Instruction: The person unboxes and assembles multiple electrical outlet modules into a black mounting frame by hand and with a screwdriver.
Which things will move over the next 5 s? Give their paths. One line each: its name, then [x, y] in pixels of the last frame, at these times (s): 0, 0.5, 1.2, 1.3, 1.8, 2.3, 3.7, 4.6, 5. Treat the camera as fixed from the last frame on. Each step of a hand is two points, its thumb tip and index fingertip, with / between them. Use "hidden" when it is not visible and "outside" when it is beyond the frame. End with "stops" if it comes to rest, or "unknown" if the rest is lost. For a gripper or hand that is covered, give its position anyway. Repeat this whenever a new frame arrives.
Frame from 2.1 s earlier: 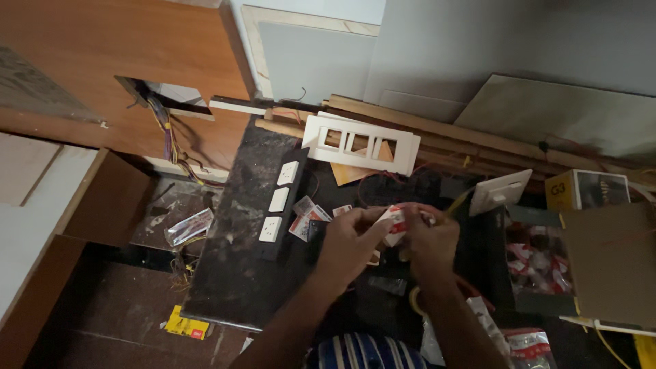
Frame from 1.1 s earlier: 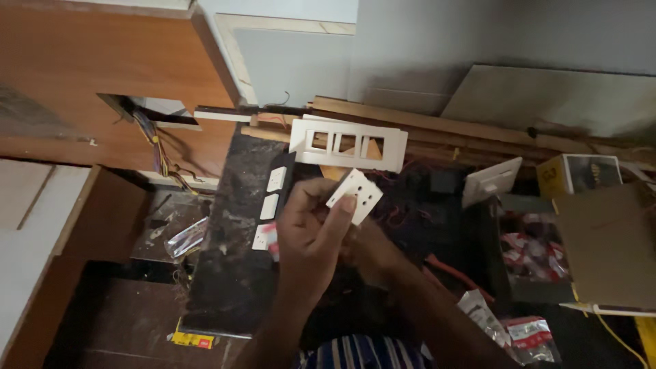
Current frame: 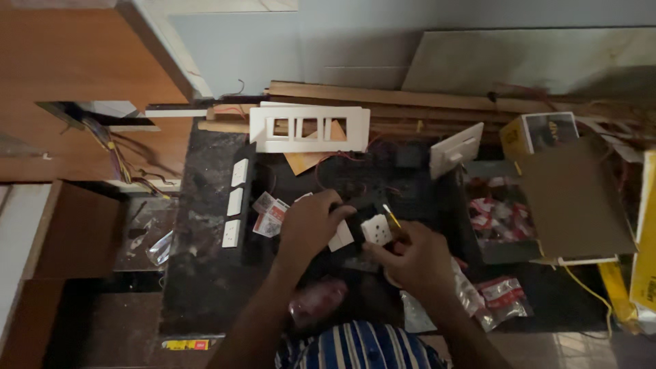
white socket module: [376, 230] [375, 226] [377, 241] [375, 243] [364, 242] [359, 234] [359, 216] stops
clear and red plastic wrapper: [318, 302] [318, 302] [318, 302] [318, 302] [318, 302] [318, 302] [336, 309] [239, 342] [239, 342]
yellow screwdriver: [396, 222] [384, 230] [419, 198] [409, 198] [390, 197] [383, 204] hidden hidden [398, 190]
black mounting frame with switches: [341, 237] [348, 243] [350, 256] [348, 259] [344, 252] [338, 246] [332, 235] stops
left hand: [354, 209]/[336, 208] [359, 213]/[342, 213] [370, 238]/[347, 216] [373, 240]/[347, 215] [363, 234]/[334, 220] [356, 225]/[332, 215] [341, 295]/[332, 266] [322, 299]/[305, 286] [375, 244]/[362, 209]
right hand: [368, 249]/[389, 231] [365, 240]/[386, 218] [378, 221]/[401, 199] [376, 224]/[397, 210] [359, 224]/[377, 210] [359, 225]/[373, 210] [445, 203]/[462, 194] [500, 194]/[501, 198] [375, 213]/[378, 214]

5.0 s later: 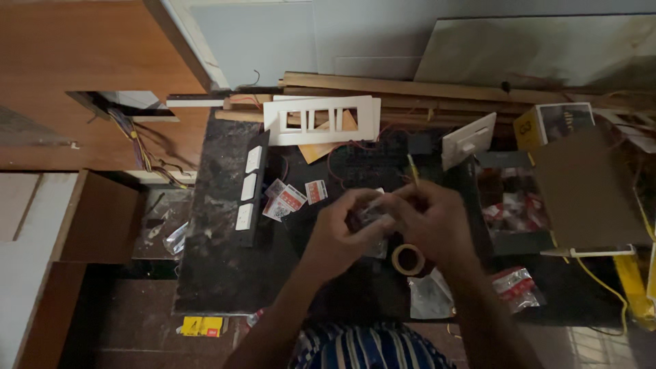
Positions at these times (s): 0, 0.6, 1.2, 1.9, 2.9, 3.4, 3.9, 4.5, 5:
white socket module: [369, 215] [349, 199] [342, 197] [345, 203] [354, 207] [353, 200] [357, 204] [367, 212] [365, 216]
clear and red plastic wrapper: [369, 212] [351, 193] [349, 188] [345, 196] [354, 205] [352, 193] [353, 198] [361, 204] [361, 228]
yellow screwdriver: [415, 176] [388, 178] [358, 204] [354, 206] [364, 197] [378, 195] [373, 191] [368, 197] [383, 198]
left hand: [391, 226]/[378, 193] [351, 195]/[352, 191] [342, 178]/[341, 178] [344, 191]/[342, 198] [344, 196]/[338, 198] [331, 183]/[333, 192] [343, 196]/[338, 200] [351, 201]/[343, 206] [364, 203]/[355, 215]
right hand: [392, 197]/[394, 200] [370, 201]/[368, 196] [363, 211]/[367, 221] [366, 212]/[370, 220] [371, 204]/[381, 209] [353, 213]/[358, 205] [351, 220]/[357, 213] [358, 213]/[367, 188] [369, 204]/[367, 206]

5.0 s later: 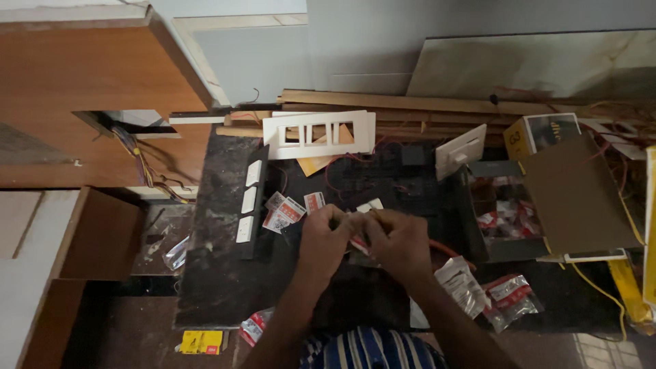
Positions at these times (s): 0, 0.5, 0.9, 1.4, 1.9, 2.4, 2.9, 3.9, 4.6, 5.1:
white socket module: [361, 226] [360, 230] [361, 231] [354, 233] [348, 234] [348, 237] [353, 245] [366, 218] [363, 237] [365, 261]
clear and red plastic wrapper: [358, 238] [358, 225] [362, 240] [352, 238] [351, 235] [349, 233] [354, 245] [370, 216] [363, 238] [365, 270]
yellow screwdriver: [378, 209] [392, 210] [401, 215] [386, 220] [372, 225] [359, 238] [359, 242] [372, 241] [379, 222] [370, 229]
left hand: [359, 214]/[351, 226] [359, 223]/[367, 215] [348, 222]/[365, 219] [348, 225]/[347, 227] [332, 210]/[346, 218] [334, 213]/[352, 215] [346, 221]/[357, 226] [356, 230]/[346, 207] [350, 231]/[354, 217] [360, 236]/[362, 232]
right hand: [364, 215]/[363, 216] [371, 214]/[365, 218] [374, 215]/[370, 225] [361, 240]/[368, 242] [364, 227]/[360, 237] [356, 264]/[354, 235] [363, 259]/[367, 249] [365, 243]/[366, 225] [374, 243]/[372, 214] [370, 255]/[363, 239]

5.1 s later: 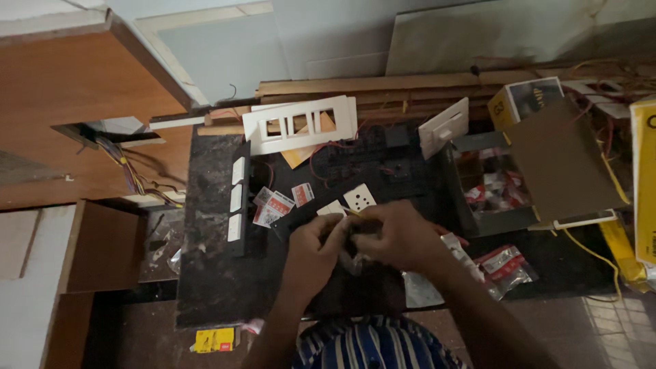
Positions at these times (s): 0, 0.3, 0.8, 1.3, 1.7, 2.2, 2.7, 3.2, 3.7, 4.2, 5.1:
white socket module: [353, 246] [349, 238] [362, 235] [362, 239] [351, 215] [344, 220] [339, 230] [326, 236] [322, 234] [328, 234] [333, 216]
clear and red plastic wrapper: [354, 254] [353, 248] [363, 240] [364, 245] [350, 207] [345, 210] [335, 219] [323, 244] [316, 247] [311, 259] [253, 337]
yellow screwdriver: [356, 213] [359, 216] [370, 209] [392, 206] [400, 219] [396, 207] [375, 213] [361, 218] [361, 220] [371, 247] [371, 224]
left hand: [346, 222]/[348, 217] [350, 225]/[351, 215] [361, 234]/[362, 212] [361, 239]/[358, 221] [352, 224]/[338, 201] [322, 213]/[334, 204] [323, 211]/[324, 213] [300, 212]/[298, 216] [298, 213]/[295, 226] [307, 219]/[302, 227] [263, 245]/[253, 253]
right hand: [357, 239]/[350, 225] [356, 226]/[356, 219] [369, 213]/[365, 204] [372, 209]/[368, 215] [371, 206]/[363, 213] [364, 223]/[369, 217] [350, 239]/[352, 229] [339, 238]/[341, 241] [335, 231]/[334, 233] [335, 231]/[327, 232] [336, 203]/[336, 205]

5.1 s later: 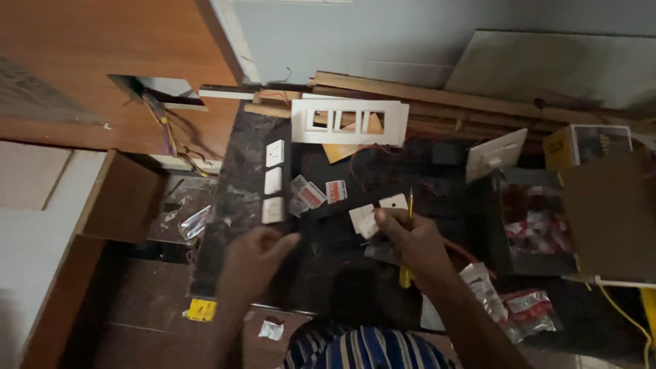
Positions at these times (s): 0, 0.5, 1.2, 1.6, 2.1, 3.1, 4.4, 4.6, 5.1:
white socket module: [394, 205] [394, 205] [394, 205] [394, 205] [412, 219] hidden [415, 214] [418, 215] [438, 213]
white socket module: [370, 224] [366, 216] [375, 208] [375, 216] [359, 234] [349, 230] [354, 252] [355, 250] [370, 234]
yellow screwdriver: [408, 241] [400, 242] [398, 247] [410, 253] [383, 241] [392, 224] [368, 212] [368, 213] [390, 193]
black mounting frame with switches: [360, 218] [360, 218] [360, 218] [371, 223] [384, 223] [380, 225] [379, 234] [382, 234] [400, 223]
black frame with two sockets and switches: [274, 181] [256, 188] [286, 157] [282, 161] stops
left hand: [293, 238]/[279, 244] [292, 203]/[261, 208] [317, 214]/[304, 215] [340, 222]/[343, 227] [333, 221]/[337, 240] [346, 239]/[329, 239] [350, 247]/[336, 246] [347, 243]/[332, 239] [370, 254]/[336, 230]
right hand: [378, 213]/[373, 214] [376, 219]/[372, 217] [398, 215]/[386, 225] [381, 235]/[385, 220] [350, 255]/[377, 248] [367, 247]/[385, 207] [352, 246]/[367, 210] [352, 243]/[371, 215] [367, 221]/[391, 202]

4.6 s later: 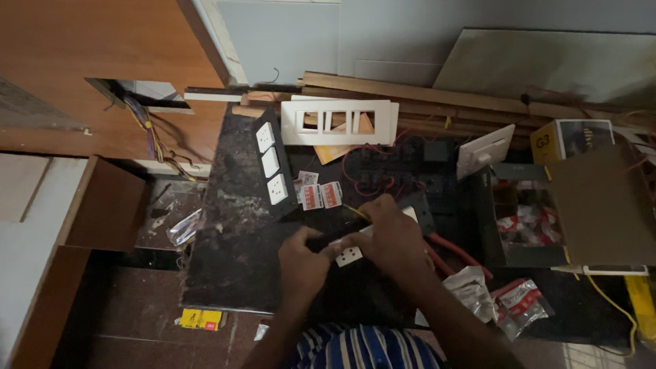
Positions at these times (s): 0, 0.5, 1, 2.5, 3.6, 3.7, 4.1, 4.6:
white socket module: [409, 214] [429, 212] [425, 208] [419, 221] [338, 191] [331, 190] [328, 197] [344, 205]
white socket module: [346, 251] [362, 235] [357, 225] [352, 223] [297, 148] [295, 145] [288, 152] [288, 181]
yellow screwdriver: [359, 213] [381, 193] [375, 204] [471, 240] [384, 225] [375, 224] [374, 225] [395, 224]
black mounting frame with switches: [373, 234] [390, 223] [386, 219] [384, 222] [316, 169] [311, 167] [308, 175] [315, 192]
black frame with two sockets and switches: [272, 162] [272, 162] [272, 162] [272, 162] [264, 161] [265, 161] [261, 173] [253, 213]
left hand: [339, 245]/[323, 241] [362, 255]/[327, 231] [355, 240]/[328, 222] [334, 229]/[332, 220] [272, 204]/[265, 206] [275, 197]/[260, 195] [309, 220]/[287, 210] [227, 198]/[188, 187]
right hand: [343, 245]/[362, 216] [358, 222]/[381, 202] [365, 240]/[376, 193] [444, 219]/[442, 222] [351, 215]/[358, 208] [341, 214]/[347, 206] [339, 222]/[353, 204] [364, 219]/[367, 216]

